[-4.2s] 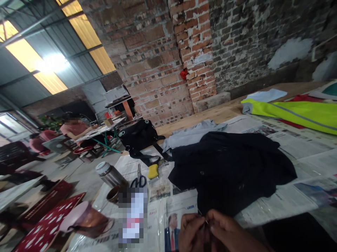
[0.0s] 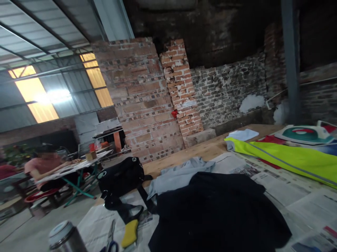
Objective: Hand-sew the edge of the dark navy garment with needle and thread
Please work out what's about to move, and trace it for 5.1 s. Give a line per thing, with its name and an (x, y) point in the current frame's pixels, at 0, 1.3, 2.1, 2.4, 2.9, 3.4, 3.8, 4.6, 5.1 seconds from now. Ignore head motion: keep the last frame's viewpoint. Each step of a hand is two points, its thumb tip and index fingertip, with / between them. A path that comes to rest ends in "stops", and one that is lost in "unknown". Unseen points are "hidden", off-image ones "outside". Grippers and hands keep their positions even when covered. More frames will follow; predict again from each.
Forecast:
sewing needle with thread: hidden hidden hidden hidden (249, 216) (260, 184) (271, 174) (269, 159) (271, 159)

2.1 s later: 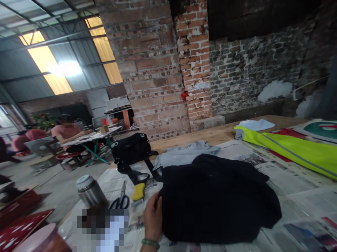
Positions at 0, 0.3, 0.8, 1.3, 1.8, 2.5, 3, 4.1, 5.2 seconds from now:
sewing needle with thread: hidden hidden (247, 193) (266, 168) (280, 161) (282, 146) (285, 146) (233, 247) (233, 228)
left hand: (160, 197)/(160, 193) (191, 237)/(192, 224) (204, 241)/outside (202, 231)/outside (196, 230)/outside (206, 246)/outside outside outside/(225, 243) outside/(221, 235)

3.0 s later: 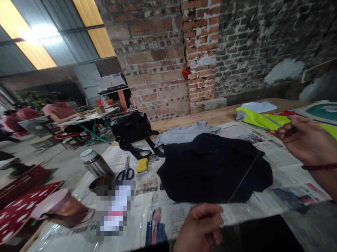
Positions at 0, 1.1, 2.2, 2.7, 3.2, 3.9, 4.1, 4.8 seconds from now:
sewing needle with thread: (291, 120) (229, 203) (230, 189) (232, 192) (235, 185) (239, 181) (243, 176) (247, 171)
left hand: (221, 219)/(221, 211) (226, 212)/(224, 199) (218, 216)/(220, 194) (218, 221)/(217, 199) (224, 224)/(219, 201) (216, 228)/(212, 206) (211, 224)/(208, 206) (213, 227)/(211, 216)
right hand: (286, 122)/(293, 117) (231, 212)/(228, 212) (232, 205)/(232, 215) (232, 209)/(233, 219) (237, 194)/(240, 205) (238, 188)/(242, 200) (242, 184)/(244, 194) (252, 174)/(253, 178)

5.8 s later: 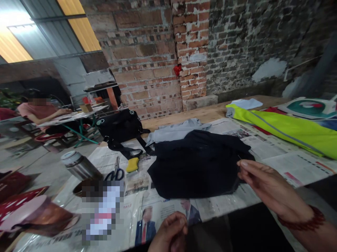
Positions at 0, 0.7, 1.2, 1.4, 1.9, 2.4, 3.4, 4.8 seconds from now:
sewing needle with thread: (239, 159) (226, 166) (239, 163) (242, 160) (257, 154) (280, 144) (273, 145) (273, 150)
left hand: (186, 219)/(184, 230) (213, 197)/(206, 178) (198, 188)/(195, 178) (191, 190)/(188, 179) (182, 186)/(179, 178) (181, 186)/(179, 179) (166, 208)/(161, 198) (188, 202)/(194, 203)
right hand: (242, 164)/(239, 164) (224, 173)/(224, 182) (241, 163)/(232, 157) (245, 157)/(238, 152) (262, 149)/(264, 131) (289, 140)/(296, 121) (272, 146)/(277, 138) (275, 152)/(275, 149)

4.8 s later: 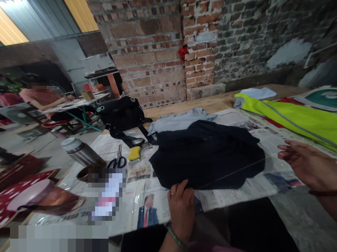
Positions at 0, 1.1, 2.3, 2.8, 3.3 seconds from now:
sewing needle with thread: (286, 143) (314, 149) hidden hidden (302, 161)
left hand: (189, 192)/(195, 193) (189, 189)/(194, 192) (194, 187)/(200, 190) (193, 194)/(199, 195) (179, 197)/(185, 198)
right hand: (289, 146)/(288, 143) (325, 152)/(320, 150) unknown

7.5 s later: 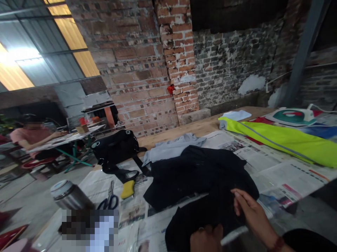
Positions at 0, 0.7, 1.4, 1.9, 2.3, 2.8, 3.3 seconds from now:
sewing needle with thread: (233, 192) (234, 194) (236, 238) (227, 230) (226, 231) (224, 229) (226, 222)
left hand: (218, 241)/(221, 229) (224, 238)/(225, 213) (220, 238)/(225, 224) (218, 238)/(226, 223) (218, 241)/(228, 224) (217, 235)/(218, 212) (214, 233)/(204, 201)
right hand: (235, 193)/(230, 189) (237, 196)/(231, 193) (243, 242)/(235, 238) (234, 242)/(226, 240) (232, 241)/(225, 240) (226, 235)/(224, 243) (226, 224)/(223, 222)

